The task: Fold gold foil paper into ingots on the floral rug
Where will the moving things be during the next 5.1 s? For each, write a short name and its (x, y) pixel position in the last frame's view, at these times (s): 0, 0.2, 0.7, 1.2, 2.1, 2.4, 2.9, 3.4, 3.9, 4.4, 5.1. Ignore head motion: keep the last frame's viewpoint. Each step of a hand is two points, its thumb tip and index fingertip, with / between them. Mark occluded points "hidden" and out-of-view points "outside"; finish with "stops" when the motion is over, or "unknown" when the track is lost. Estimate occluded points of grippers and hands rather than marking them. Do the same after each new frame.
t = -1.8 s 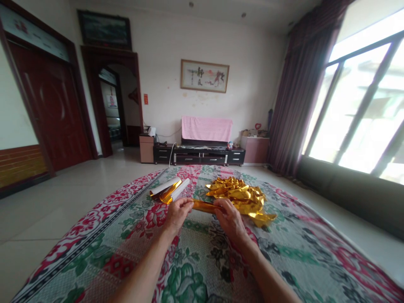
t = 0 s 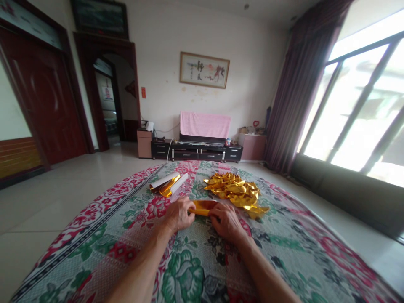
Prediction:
left hand: (192, 213)/(194, 211) (195, 212)/(197, 213) (196, 206)/(199, 205) (196, 204)/(198, 203) (195, 205)/(198, 208) (196, 204)/(198, 206) (194, 205)/(197, 200) (193, 205)/(194, 200) (192, 206)/(192, 202) (192, 206)/(192, 202) (192, 206)/(192, 209)
right hand: (213, 217)/(208, 217) (213, 214)/(209, 217) (212, 207)/(210, 210) (212, 205)/(211, 208) (214, 204)/(214, 210) (214, 204)/(214, 210) (214, 204)/(213, 208) stops

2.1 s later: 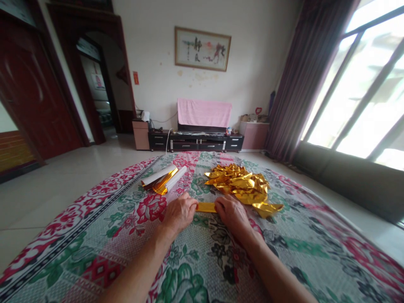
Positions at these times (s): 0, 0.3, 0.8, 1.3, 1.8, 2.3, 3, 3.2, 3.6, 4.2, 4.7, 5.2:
left hand: (195, 204)/(198, 206) (196, 203)/(198, 205) (194, 203)/(197, 198) (192, 204)/(193, 198) (192, 205)/(191, 200) (192, 205)/(191, 200) (192, 205)/(191, 208) stops
right hand: (218, 203)/(217, 208) (218, 202)/(217, 208) (217, 202)/(217, 206) (218, 203)/(217, 202) (218, 203)/(218, 203) (218, 204)/(218, 203) (220, 203)/(218, 203) (220, 202)/(219, 204) (219, 202)/(219, 205) (220, 202)/(220, 207) (216, 207)/(220, 210) (211, 209)/(221, 206)

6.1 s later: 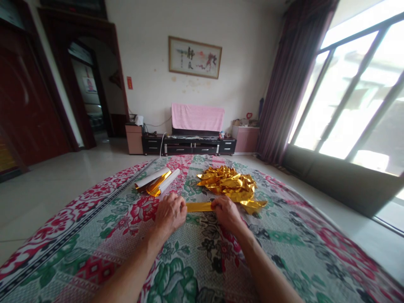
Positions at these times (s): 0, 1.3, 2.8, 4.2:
left hand: (184, 206)/(183, 207) (194, 207)/(184, 205) (184, 207)/(189, 205) (188, 215)/(190, 214)
right hand: (219, 206)/(211, 208) (211, 206)/(214, 202) (209, 211)/(206, 212) (205, 213)/(201, 217)

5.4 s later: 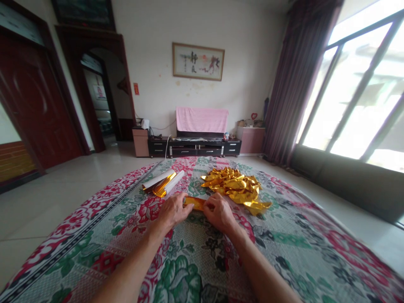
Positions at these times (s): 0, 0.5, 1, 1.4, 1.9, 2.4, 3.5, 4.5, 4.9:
gold foil paper sheet: (195, 203) (195, 194) (197, 201) (202, 206) (204, 204) (203, 203) (205, 204) (202, 207) (201, 206)
left hand: (192, 204)/(189, 195) (193, 192)/(194, 194) (196, 194)/(198, 193) (205, 194)/(205, 194) (208, 194)/(208, 194) (207, 194)/(208, 193) (207, 198)/(208, 199) (203, 204)/(204, 206) (204, 203)/(202, 205)
right hand: (208, 206)/(205, 210) (204, 199)/(200, 201) (203, 196)/(204, 189) (199, 192)/(201, 180) (206, 186)/(200, 184) (204, 186)/(199, 182) (202, 183)/(202, 182) (201, 185)/(201, 186) (201, 185)/(199, 185)

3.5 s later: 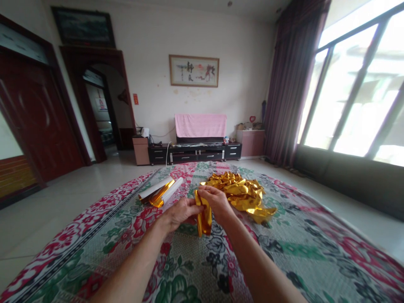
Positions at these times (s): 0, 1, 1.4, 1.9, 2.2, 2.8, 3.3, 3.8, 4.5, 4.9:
gold foil paper sheet: (204, 214) (201, 217) (200, 216) (201, 215) (201, 213) (201, 213) (201, 213) (202, 213) (197, 217) (197, 220)
left hand: (206, 207)/(208, 208) (202, 213)/(204, 216) (202, 213)/(202, 215) (202, 212)/(203, 216) (199, 217)/(203, 220) (201, 217)/(202, 220) (200, 217)/(201, 221) (201, 217)/(201, 220) (193, 214)/(194, 212) (193, 218)/(196, 214)
right hand: (199, 191)/(200, 190) (199, 192)/(199, 193) (198, 192)/(197, 193) (198, 195)/(199, 189) (200, 193)/(202, 188) (201, 193)/(203, 188) (201, 194)/(203, 189) (202, 194)/(204, 189) (206, 204)/(204, 198) (209, 210)/(206, 208)

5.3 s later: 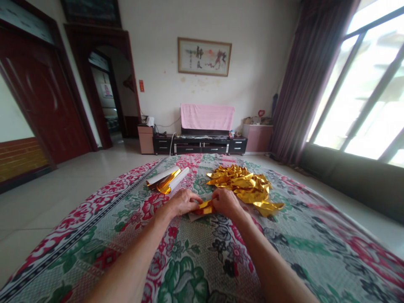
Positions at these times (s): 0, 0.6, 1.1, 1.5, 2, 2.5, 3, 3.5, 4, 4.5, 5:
left hand: (200, 207)/(203, 204) (199, 207)/(203, 207) (199, 207)/(203, 209) (198, 207)/(204, 206) (197, 207)/(202, 208) (196, 205)/(202, 204) (197, 206)/(201, 208) (197, 207)/(202, 208) (197, 207)/(202, 211) (198, 201)/(197, 203) (198, 203)/(193, 202)
right hand: (217, 200)/(212, 200) (214, 201)/(208, 204) (210, 199)/(209, 204) (208, 200)/(208, 204) (207, 201)/(208, 203) (208, 201)/(208, 204) (206, 200)/(208, 203) (216, 198)/(215, 200) (223, 191)/(219, 191) (209, 200)/(206, 201) (208, 200)/(207, 203)

